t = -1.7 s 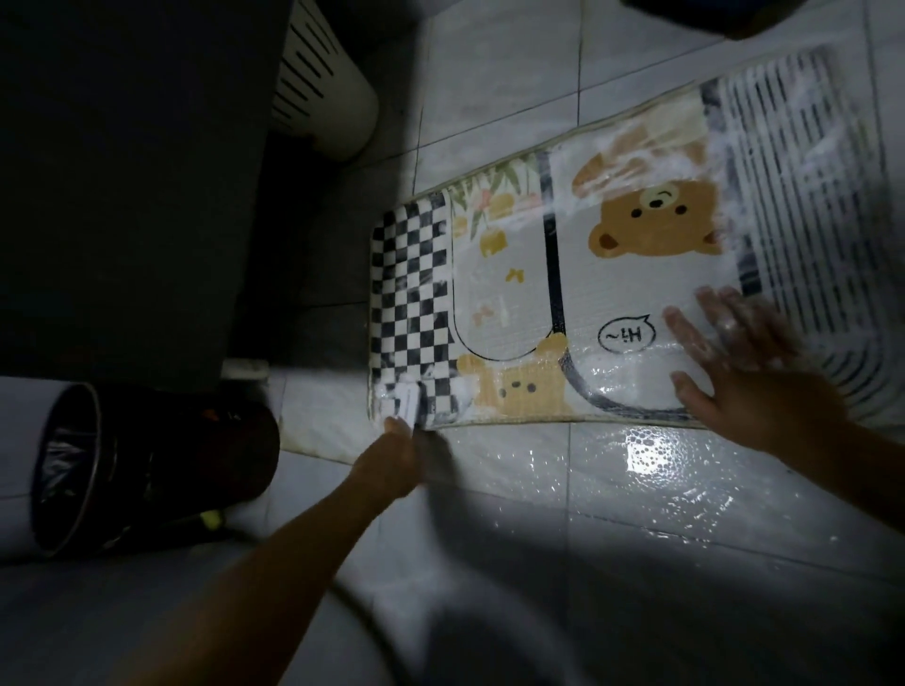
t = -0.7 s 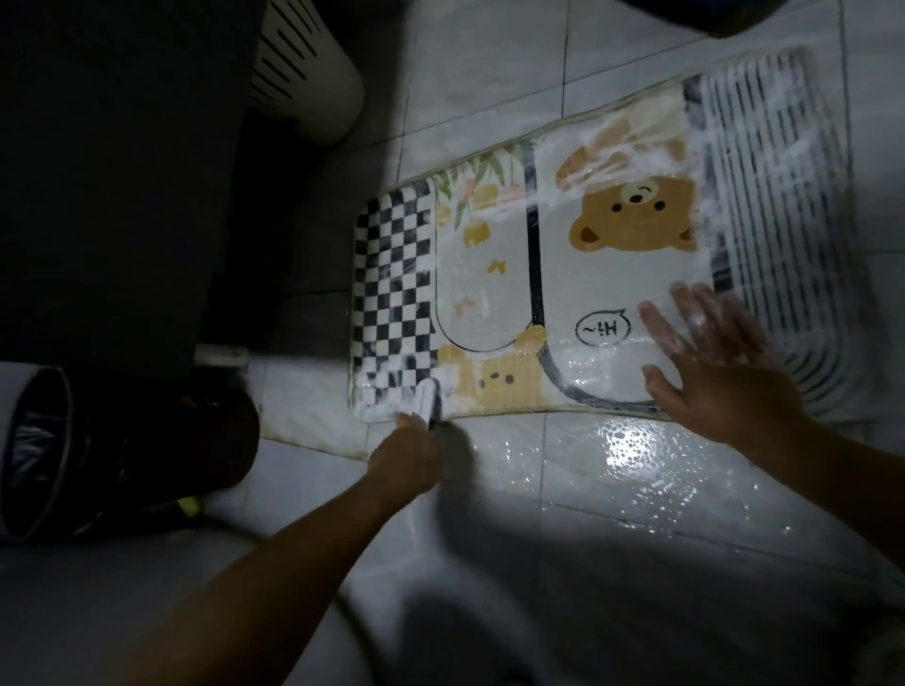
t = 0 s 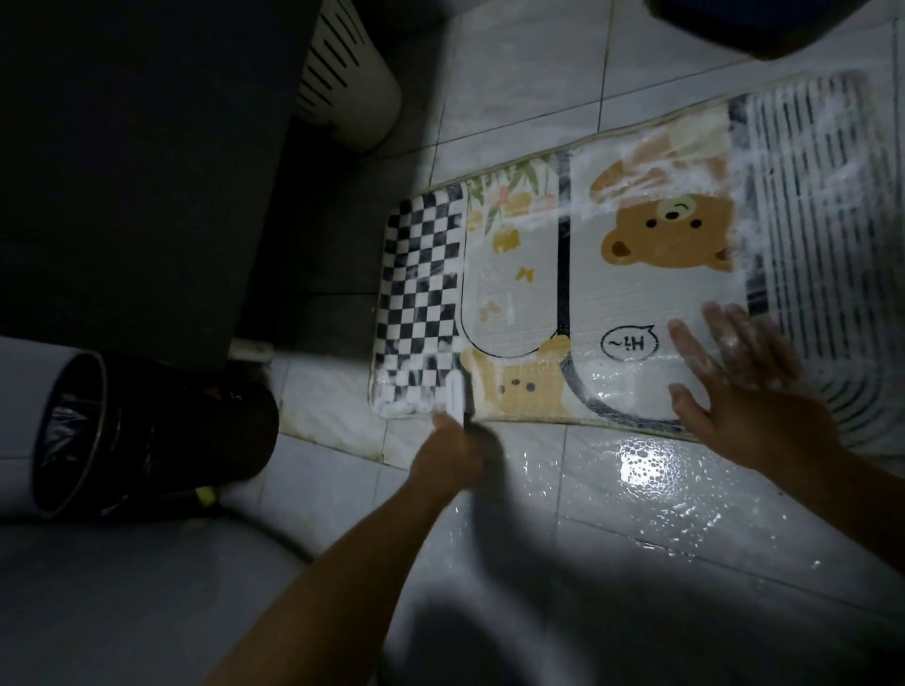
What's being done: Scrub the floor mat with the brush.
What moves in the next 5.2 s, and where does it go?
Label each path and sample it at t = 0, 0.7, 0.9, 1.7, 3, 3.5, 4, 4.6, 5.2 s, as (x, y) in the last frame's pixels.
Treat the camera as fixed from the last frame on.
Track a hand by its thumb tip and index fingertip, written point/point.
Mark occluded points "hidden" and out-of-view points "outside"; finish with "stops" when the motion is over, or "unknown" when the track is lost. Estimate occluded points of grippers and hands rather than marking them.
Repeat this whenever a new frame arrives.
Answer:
white scrub brush: (454, 403) (470, 403) (468, 407) (463, 378) (521, 430) (509, 441) (518, 430) (631, 369) (625, 382)
left hand: (473, 432)/(453, 427) (486, 421)/(472, 417) (485, 427)/(472, 420) (473, 385)/(470, 415) (533, 447)/(535, 482) (509, 472)/(500, 495) (515, 450)/(496, 472) (629, 384)/(590, 378) (628, 401)/(625, 370)
right hand: (681, 381)/(692, 319) (682, 382)/(693, 319) (682, 381)/(693, 319) (681, 380)/(691, 320) (683, 382)/(695, 319) (687, 381)/(699, 318) (730, 351)/(725, 306) (794, 328)/(797, 279) (789, 332)/(803, 346)

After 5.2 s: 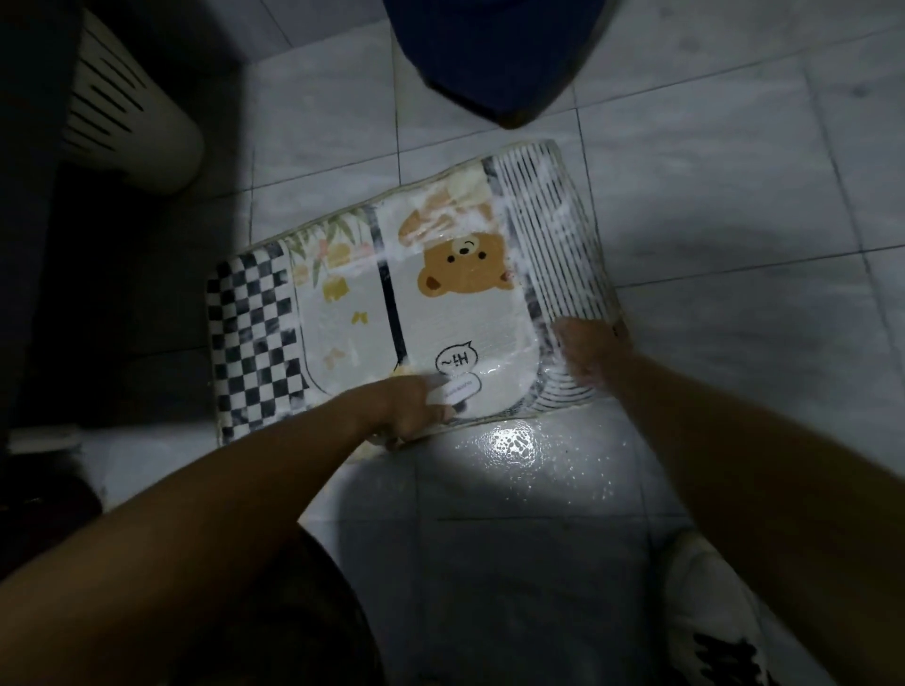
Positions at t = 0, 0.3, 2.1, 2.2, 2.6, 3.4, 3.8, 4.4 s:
white scrub brush: (451, 392) (501, 364) (495, 403) (536, 388) (541, 376) (456, 391) (492, 359) (498, 377)
left hand: (453, 408)/(451, 381) (500, 378)/(482, 395) (498, 401)/(457, 429) (534, 391)/(490, 421) (544, 379)/(544, 425) (459, 397)/(478, 438) (500, 358)/(520, 403) (500, 379)/(518, 417)

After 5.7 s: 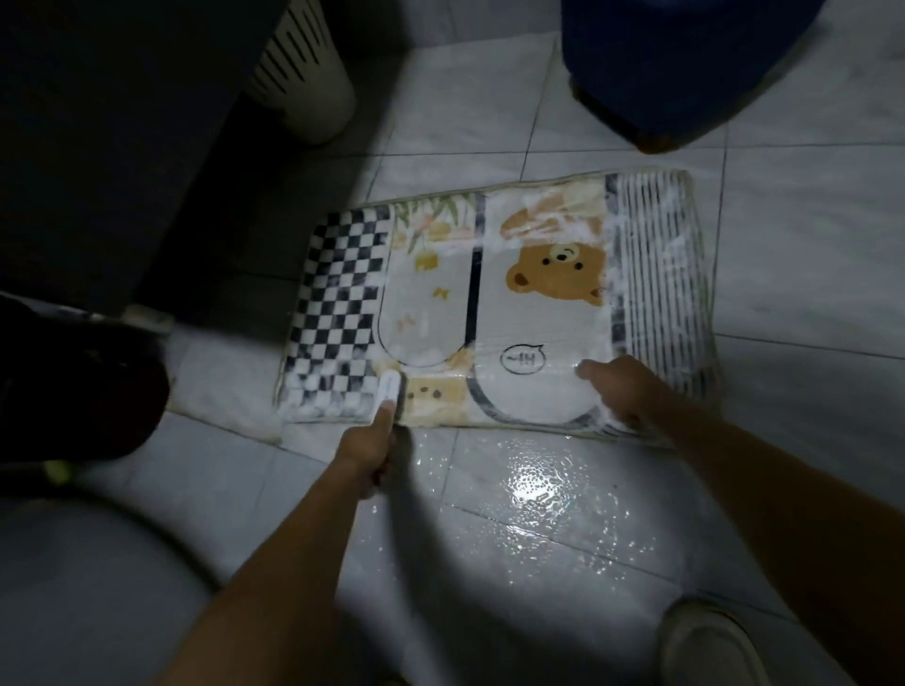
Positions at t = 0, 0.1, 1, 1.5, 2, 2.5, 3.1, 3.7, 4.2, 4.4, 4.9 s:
white scrub brush: (387, 396) (413, 395) (343, 395) (330, 399) (315, 407) (394, 394) (451, 400) (573, 393) (532, 402) (608, 409) (516, 393)
left hand: (396, 399)/(399, 442) (415, 398)/(423, 439) (350, 398)/(358, 432) (339, 399)/(350, 438) (318, 404)/(317, 432) (396, 394)/(397, 427) (454, 398)/(452, 427) (577, 398)/(589, 453) (533, 408)/(545, 460) (616, 413)/(619, 465) (524, 395)/(532, 439)
right hand: (579, 365)/(596, 387) (568, 367)/(588, 387) (525, 385)/(546, 395) (524, 380)/(549, 399) (522, 385)/(538, 398) (526, 378)/(545, 394) (644, 328)/(658, 355) (645, 331)/(670, 354) (617, 348)/(631, 360) (663, 320)/(691, 348) (651, 330)/(674, 357)

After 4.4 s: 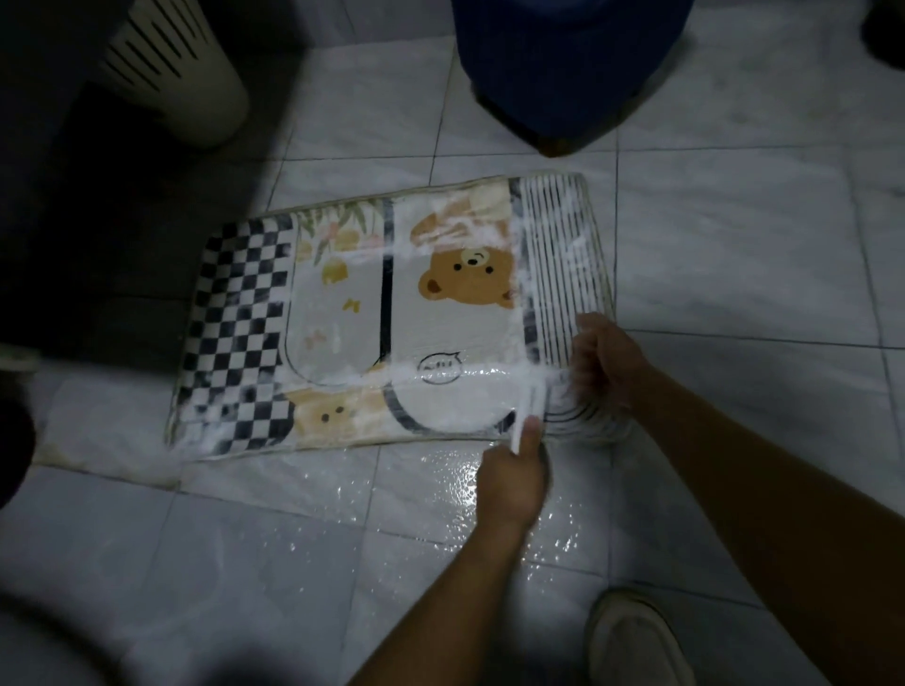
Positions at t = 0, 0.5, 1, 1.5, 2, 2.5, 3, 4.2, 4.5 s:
white scrub brush: (529, 414) (439, 407) (398, 423) (345, 436) (276, 448) (246, 437) (190, 423) (169, 430) (179, 399)
left hand: (537, 418)/(544, 470) (447, 408)/(460, 452) (400, 425)/(401, 465) (345, 441)/(353, 486) (280, 447)/(289, 491) (249, 434)/(259, 478) (198, 422)/(218, 474) (171, 430)/(153, 483) (186, 399)/(181, 449)
right hand: (574, 321)/(600, 348) (564, 332)/(586, 357) (542, 343)/(560, 359) (528, 342)/(548, 372) (444, 366)/(468, 404) (416, 386)/(442, 413) (403, 405)/(429, 420) (398, 412)/(427, 425) (400, 411)/(426, 436)

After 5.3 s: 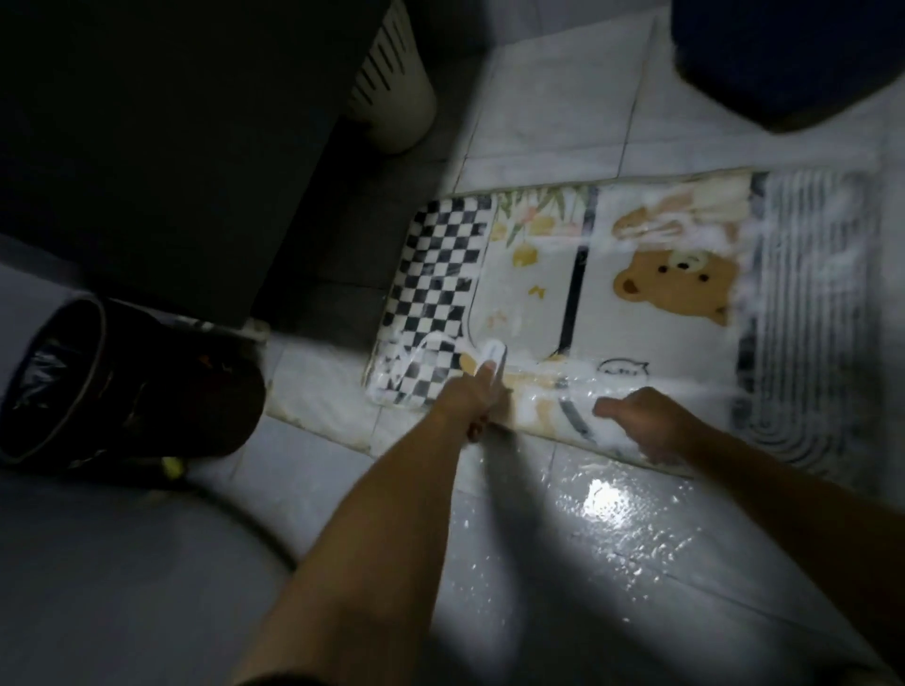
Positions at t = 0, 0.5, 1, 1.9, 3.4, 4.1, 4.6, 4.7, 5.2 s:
white scrub brush: (491, 362) (628, 394) (654, 402) (708, 423) (745, 435) (765, 386) (746, 400) (659, 415) (643, 427)
left hand: (492, 355)/(488, 397) (631, 388)/(594, 402) (669, 398)/(613, 408) (734, 424)/(659, 434) (777, 432)/(692, 441) (782, 383)/(737, 446) (756, 403)/(688, 422) (668, 412)/(619, 429) (659, 423)/(598, 424)
right hand: (596, 408)/(622, 426) (724, 391)/(737, 391) (742, 369)/(767, 373) (752, 352)/(782, 374) (787, 354)/(829, 367) (800, 354)/(811, 376) (777, 414)/(805, 427) (781, 406)/(806, 415) (833, 358)/(849, 418)

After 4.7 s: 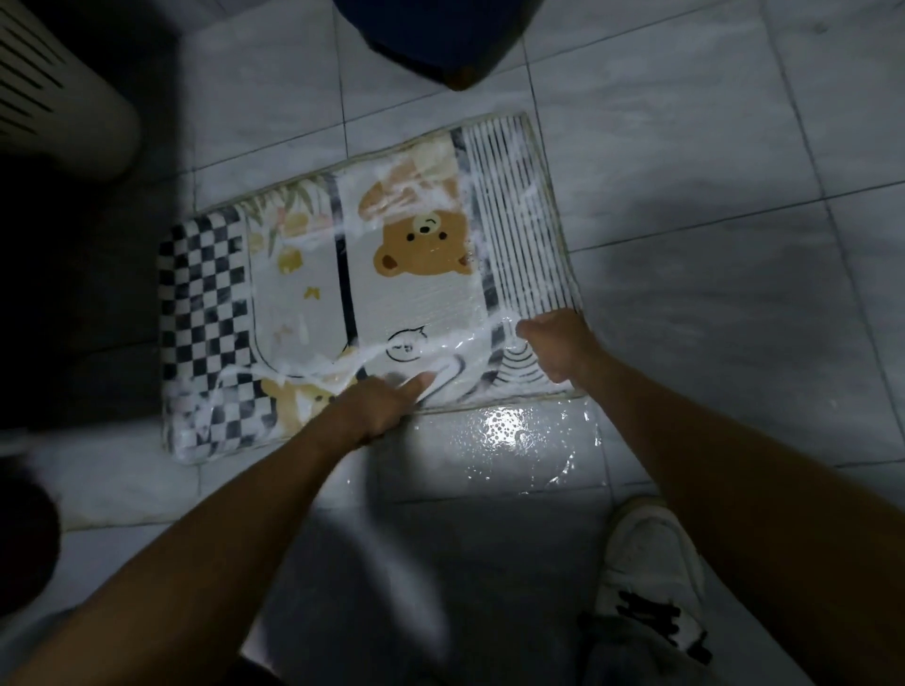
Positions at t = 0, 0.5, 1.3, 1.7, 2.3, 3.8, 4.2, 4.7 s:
white scrub brush: (434, 376) (430, 391) (454, 381) (450, 355) (387, 385) (451, 367) (391, 375) (411, 376)
left hand: (432, 374)/(413, 400) (431, 385)/(402, 400) (454, 376)/(424, 395) (447, 354)/(420, 376) (381, 382)/(367, 385) (455, 362)/(429, 386) (400, 368)/(387, 410) (410, 369)/(397, 414)
right hand: (521, 331)/(535, 333) (530, 284)/(550, 328) (532, 282)/(550, 328) (490, 337)/(508, 336) (452, 360)/(468, 358) (519, 316)/(528, 320) (520, 316)/(531, 320) (514, 308)/(518, 316)

